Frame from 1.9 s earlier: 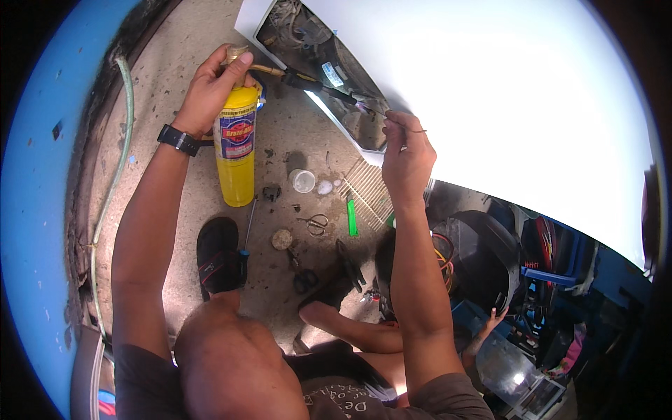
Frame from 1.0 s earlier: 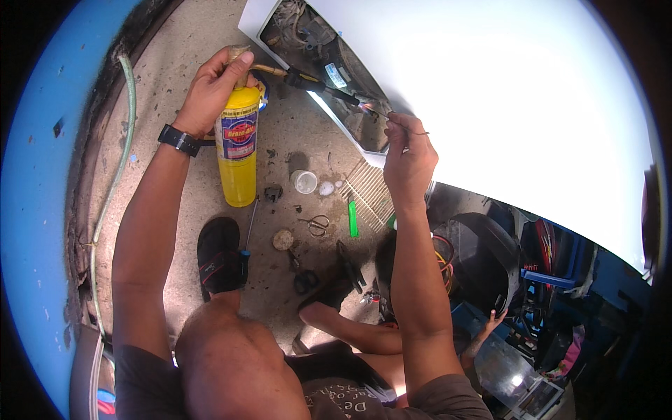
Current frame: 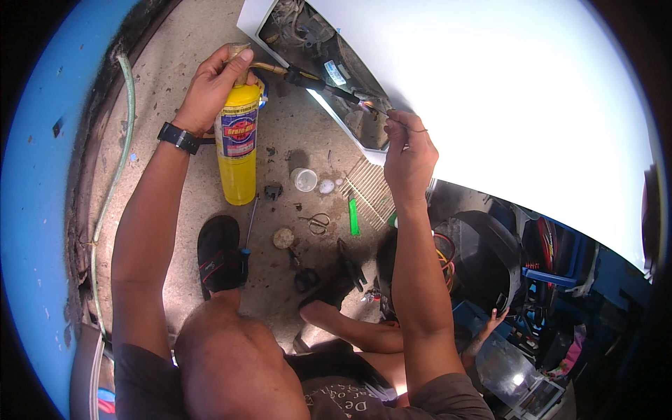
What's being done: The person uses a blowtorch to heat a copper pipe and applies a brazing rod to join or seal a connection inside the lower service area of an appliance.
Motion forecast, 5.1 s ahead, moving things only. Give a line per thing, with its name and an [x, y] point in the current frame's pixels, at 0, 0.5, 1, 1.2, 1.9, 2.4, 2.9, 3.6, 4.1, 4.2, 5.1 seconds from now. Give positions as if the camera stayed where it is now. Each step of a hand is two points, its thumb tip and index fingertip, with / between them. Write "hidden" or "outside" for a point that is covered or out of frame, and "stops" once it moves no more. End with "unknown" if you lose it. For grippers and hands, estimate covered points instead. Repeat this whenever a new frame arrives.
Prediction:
thin brazing rod: [396, 120] [395, 119] [394, 120] [395, 120] [393, 121] [400, 124] [378, 175] [391, 135] stops
right hand: [393, 122]/[396, 118] [392, 122]/[397, 118] [391, 122]/[394, 118] [390, 122]/[394, 119] [389, 123]/[391, 119] [393, 125]/[396, 119] [386, 181]/[388, 181] [402, 156]/[404, 156] stops

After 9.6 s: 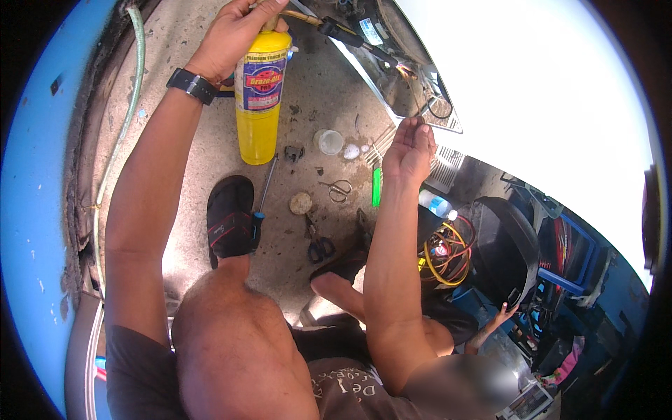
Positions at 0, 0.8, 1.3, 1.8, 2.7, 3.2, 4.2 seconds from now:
thin brazing rod: [416, 105] [416, 103] [418, 101] [418, 101] [436, 89] stops
right hand: [427, 128]/[426, 127] [429, 126]/[427, 125] [429, 123]/[428, 121] [429, 125]/[428, 123] [433, 87]/[435, 84] stops

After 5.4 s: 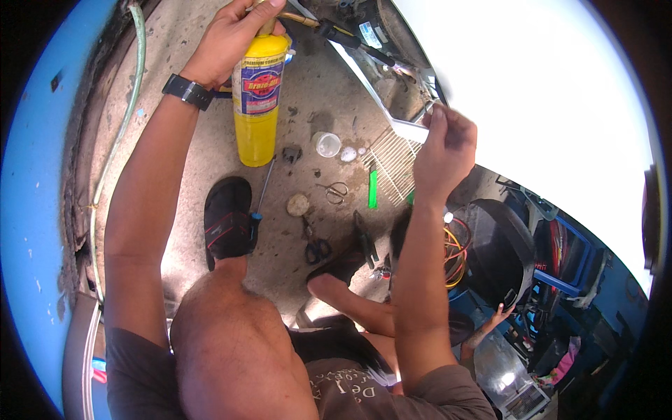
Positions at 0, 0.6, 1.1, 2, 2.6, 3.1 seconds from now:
blowtorch with yellow gas cylinder: [259, 79] [261, 78] [260, 77] [260, 78] [262, 78] [223, 135]
thin brazing rod: [428, 100] [419, 102] [419, 102] [416, 102] [417, 103] [380, 168]
left hand: outside/[275, 12] outside/[276, 12] outside/[279, 11] outside/[276, 13] outside/[281, 11] [193, 56]/[210, 49]
right hand: [440, 114]/[444, 114] [428, 122]/[428, 123] [428, 124]/[431, 126] [426, 123]/[429, 126] [427, 124]/[430, 126] [383, 181]/[386, 177]

